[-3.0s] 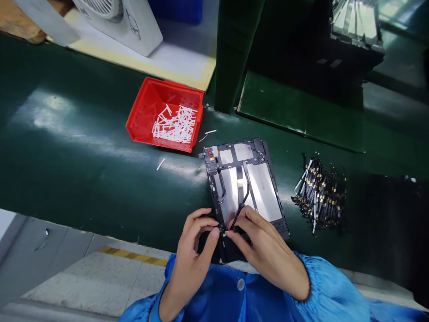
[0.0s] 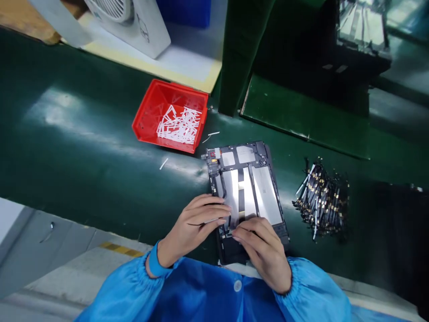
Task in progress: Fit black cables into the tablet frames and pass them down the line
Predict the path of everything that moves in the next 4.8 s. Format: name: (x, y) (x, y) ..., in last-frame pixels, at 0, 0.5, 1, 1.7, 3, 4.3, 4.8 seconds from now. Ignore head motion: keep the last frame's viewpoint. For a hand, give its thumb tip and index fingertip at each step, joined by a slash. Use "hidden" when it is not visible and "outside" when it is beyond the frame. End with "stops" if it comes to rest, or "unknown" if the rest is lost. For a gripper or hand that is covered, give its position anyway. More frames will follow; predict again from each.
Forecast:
black and silver tablet frame: (246, 200) (246, 200) (246, 200) (246, 200) (246, 200) (341, 36) (335, 48)
thin black flex cable: (214, 221) (228, 218) (232, 207) (231, 207) (232, 202) hidden hidden
left hand: (221, 220)/(232, 216) (221, 217)/(233, 213) (238, 195)/(241, 194) (237, 194)/(237, 195) (227, 191)/(237, 173) (253, 178)/(259, 162) (264, 190)/(274, 182)
right hand: (241, 237)/(233, 235) (237, 234)/(230, 234) (236, 234)/(231, 232) (236, 235)/(230, 233) (222, 288)/(225, 236) (378, 37)/(370, 46) (410, 71)/(405, 69)

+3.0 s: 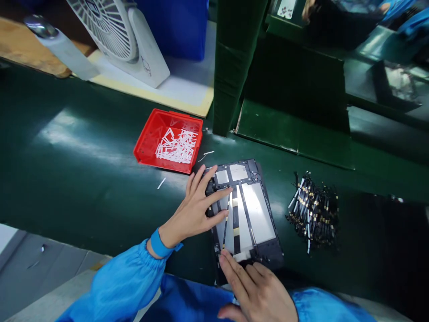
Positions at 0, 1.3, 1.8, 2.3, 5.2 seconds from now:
black and silver tablet frame: (243, 218) (315, 67) (311, 76) stops
left hand: (222, 208)/(230, 191) (246, 194)/(251, 180) (257, 206)/(266, 197) outside/(409, 285) unknown
right hand: (217, 311)/(221, 254) (344, 71)/(340, 77) (367, 105)/(365, 101) unknown

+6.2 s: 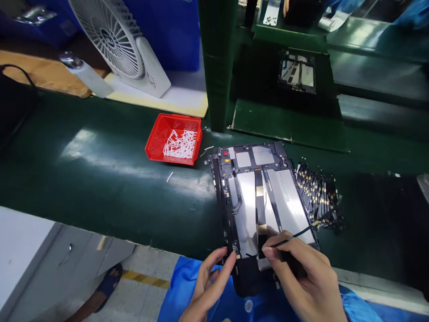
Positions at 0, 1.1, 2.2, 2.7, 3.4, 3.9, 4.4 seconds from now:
thin black flex cable: (298, 233) (249, 212) (219, 284) (250, 289) (224, 302) (242, 227) (245, 225)
left hand: (224, 293)/(229, 257) (226, 246)/(225, 255) (223, 258)/(224, 263) (239, 293)/(245, 278) (240, 283)/(242, 294) (243, 222)/(237, 220) (244, 215)/(238, 213)
right hand: (269, 251)/(270, 261) (253, 248)/(244, 249) (239, 261)/(234, 256) unknown

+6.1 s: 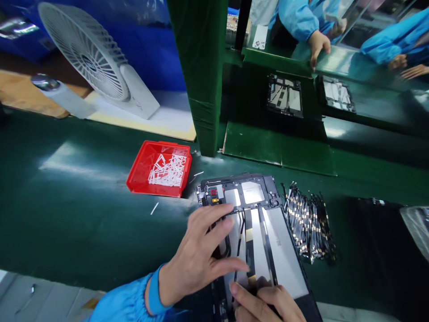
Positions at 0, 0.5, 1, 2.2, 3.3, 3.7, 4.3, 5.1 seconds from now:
black and silver tablet frame: (256, 250) (256, 250) (256, 250) (291, 88) stops
thin black flex cable: (239, 243) (239, 256) (242, 268) hidden hidden hidden hidden hidden
thin black flex cable: hidden hidden hidden hidden (333, 245) outside (252, 317) (257, 281)
left hand: (239, 269)/(234, 225) (229, 300)/(240, 228) (221, 286)/(216, 232) (196, 234)/(199, 198) (211, 253)/(211, 245) outside (252, 300)/(250, 299) (193, 310)/(210, 297)

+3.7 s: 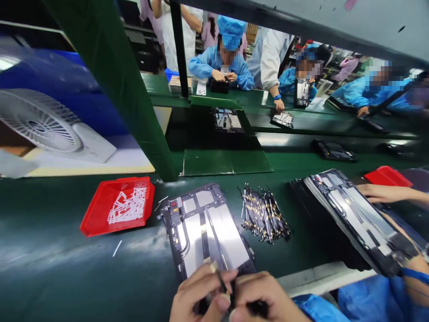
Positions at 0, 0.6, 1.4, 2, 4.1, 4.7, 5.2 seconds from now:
thin black flex cable: (223, 284) (206, 288) (215, 265) (209, 248) hidden (182, 278) (191, 269)
left hand: (227, 306)/(233, 290) (204, 273)/(208, 279) outside/(185, 312) (184, 294)/(179, 304) unknown
right hand: (235, 309)/outside outside (199, 286)/(199, 295) (199, 282)/(193, 290) (156, 272)/(147, 276) (200, 279)/(185, 271) (202, 287)/(193, 290)

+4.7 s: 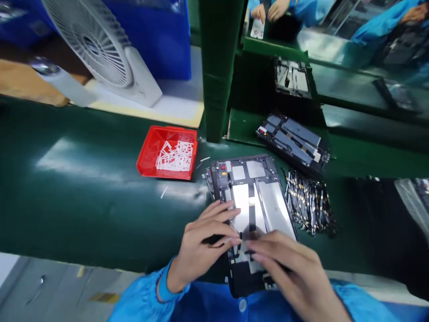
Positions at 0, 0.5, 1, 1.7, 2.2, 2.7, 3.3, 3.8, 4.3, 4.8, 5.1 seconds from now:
black and silver tablet frame: (256, 222) (256, 222) (256, 222) (256, 222) (256, 222) (256, 222) (257, 222) (319, 139) (308, 54) (313, 54) (313, 54)
thin black flex cable: (239, 244) (241, 235) (242, 228) (242, 223) (242, 217) (243, 216) (242, 221) (286, 143) hidden hidden hidden
left hand: (239, 238)/(238, 239) (236, 224)/(235, 225) (249, 209)/(249, 210) (245, 205)/(246, 210) (246, 206)/(252, 186) (237, 241)/(244, 196) (213, 228)/(209, 199) (224, 211)/(219, 161) (211, 182)/(216, 164) (218, 179)/(224, 169) (227, 180)/(229, 172)
right hand: (261, 253)/(248, 241) (251, 255)/(242, 254) (250, 254)/(242, 257) (249, 250)/(242, 255) (247, 250)/(241, 253) (260, 267)/(244, 235) (297, 250)/(298, 223) (366, 169)/(354, 152) (323, 71)/(320, 74) (327, 141)/(329, 144) (323, 146)/(322, 150)

